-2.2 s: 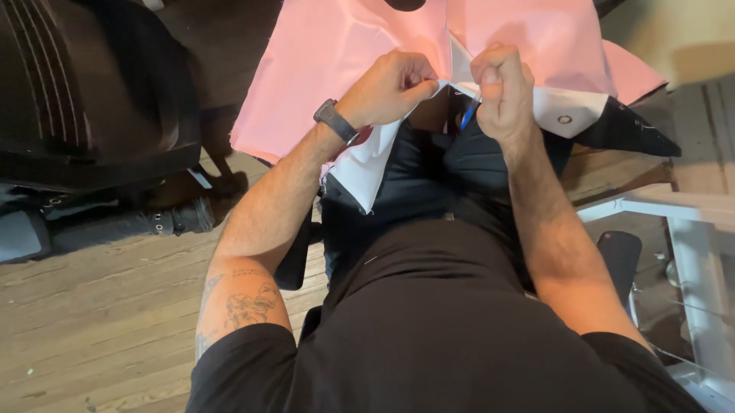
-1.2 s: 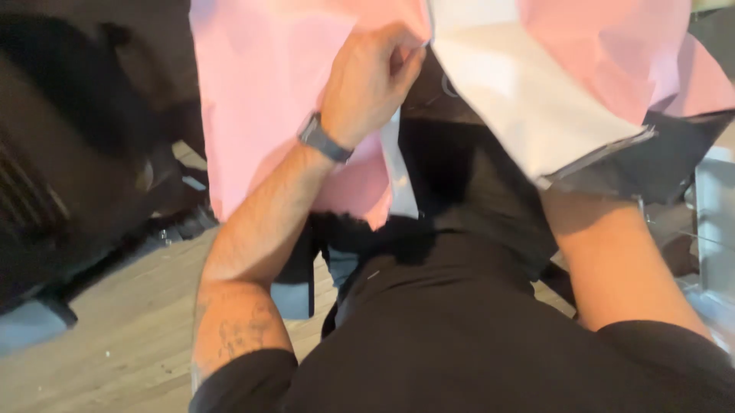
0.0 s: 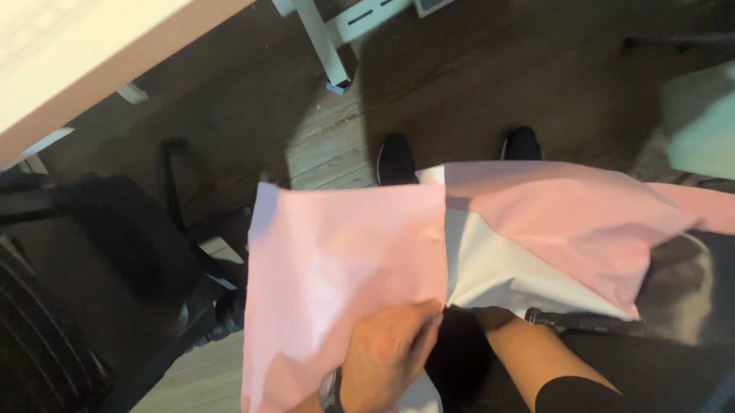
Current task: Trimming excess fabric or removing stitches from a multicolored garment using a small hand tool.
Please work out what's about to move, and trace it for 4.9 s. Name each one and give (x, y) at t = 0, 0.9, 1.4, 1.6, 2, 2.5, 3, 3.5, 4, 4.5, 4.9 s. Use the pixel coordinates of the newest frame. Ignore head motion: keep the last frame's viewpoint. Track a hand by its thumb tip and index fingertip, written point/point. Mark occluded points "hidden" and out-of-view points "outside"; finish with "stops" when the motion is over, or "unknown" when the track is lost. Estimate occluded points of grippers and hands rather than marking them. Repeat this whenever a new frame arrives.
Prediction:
pink, white and black garment: (459, 258) (545, 407) (495, 369) (483, 363) (469, 375) (468, 397) outside (458, 279) (524, 409) outside outside
small blue seam ripper: hidden hidden outside (510, 346) (512, 383) hidden hidden hidden (617, 204) outside outside
left hand: (435, 322)/(434, 308) (418, 407)/(426, 386) (429, 362)/(439, 350) (430, 372)/(434, 358) (431, 382)/(439, 371) unknown
right hand: (453, 201)/(450, 204) outside outside (501, 348)/(489, 336) (531, 386)/(508, 365) unknown

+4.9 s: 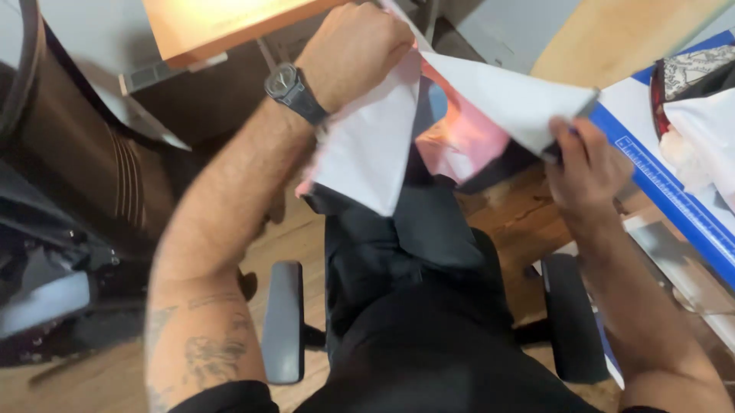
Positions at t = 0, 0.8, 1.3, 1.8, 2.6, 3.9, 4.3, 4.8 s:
pink, white and black garment: (442, 103) (432, 160) (409, 156) (409, 161) (410, 160) (406, 152) stops
small blue seam ripper: (485, 116) (449, 143) (437, 176) (444, 174) (444, 169) (440, 167) (434, 167) (429, 167)
left hand: (400, 43)/(401, 39) (417, 178)/(420, 172) (401, 175)/(406, 177) (400, 173)/(399, 177) (399, 167)/(398, 173) (395, 160)/(391, 167) stops
right hand: (560, 142)/(555, 123) (443, 158)/(435, 147) (427, 161)/(427, 169) (428, 169)/(436, 170) (432, 167)/(439, 168) (426, 155)/(434, 161) (418, 160)/(425, 163) (413, 162)/(421, 165)

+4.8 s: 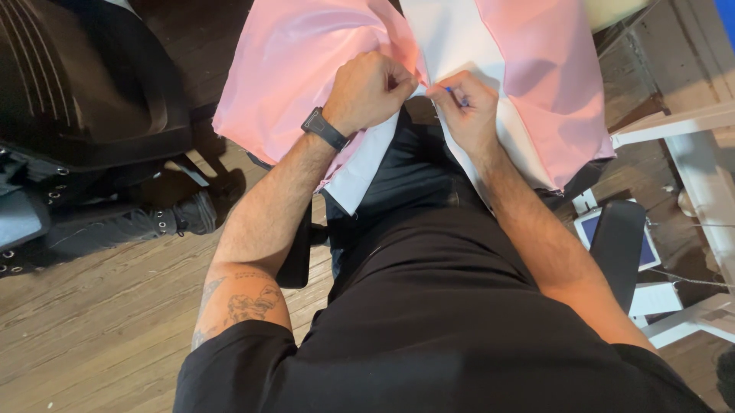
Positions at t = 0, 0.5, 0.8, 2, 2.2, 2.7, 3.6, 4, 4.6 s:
pink, white and black garment: (427, 67) (428, 67) (430, 69) (450, 85) (446, 80) (438, 79) (434, 77) (433, 70) (439, 78)
small blue seam ripper: (451, 93) (460, 93) (460, 94) (489, 90) (458, 97) (454, 98) (451, 81) (450, 81) (444, 88)
left hand: (411, 84)/(405, 94) (409, 83)/(404, 90) (410, 83)/(404, 90) (425, 103)/(430, 96) (424, 98)/(431, 96) (423, 97)/(429, 98) (421, 95)/(430, 93) (423, 95)/(416, 96) (412, 92)/(429, 89)
right hand: (433, 86)/(441, 90) (441, 84)/(451, 88) (432, 93)/(449, 91) (478, 79)/(472, 88) (446, 95)/(450, 94) (435, 97)/(444, 96) (438, 71)/(441, 80) (431, 74)/(432, 82) (446, 72)/(444, 82)

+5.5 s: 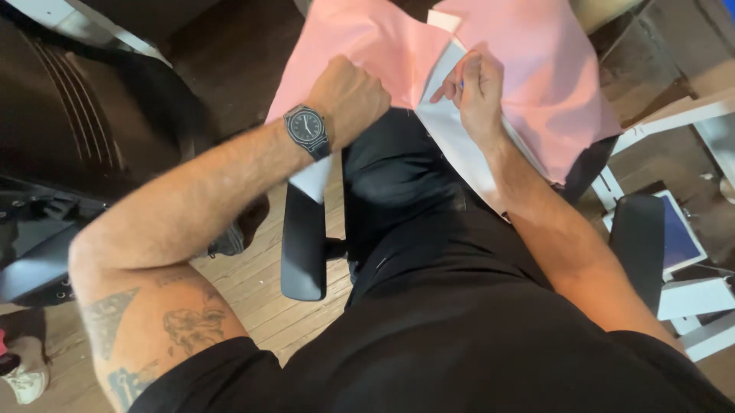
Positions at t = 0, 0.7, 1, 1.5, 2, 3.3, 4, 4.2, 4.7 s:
pink, white and black garment: (436, 75) (439, 78) (433, 72) (417, 80) (412, 75) (412, 73) (408, 72) (405, 72) (401, 75)
small blue seam ripper: (459, 85) (467, 62) (450, 79) (432, 91) (424, 89) (437, 80) (436, 80) (429, 79) (427, 83)
left hand: (360, 104)/(358, 107) (401, 115)/(422, 84) (396, 102)/(401, 97) (387, 95)/(392, 95) (386, 93)/(379, 98) (380, 83)/(377, 85) stops
right hand: (477, 56)/(459, 81) (479, 41)/(464, 64) (438, 80)/(438, 82) (414, 97)/(420, 89) (411, 94)/(418, 89) (416, 90)/(422, 86) (422, 85)/(421, 78) (415, 86)/(415, 79) (411, 89)/(415, 83)

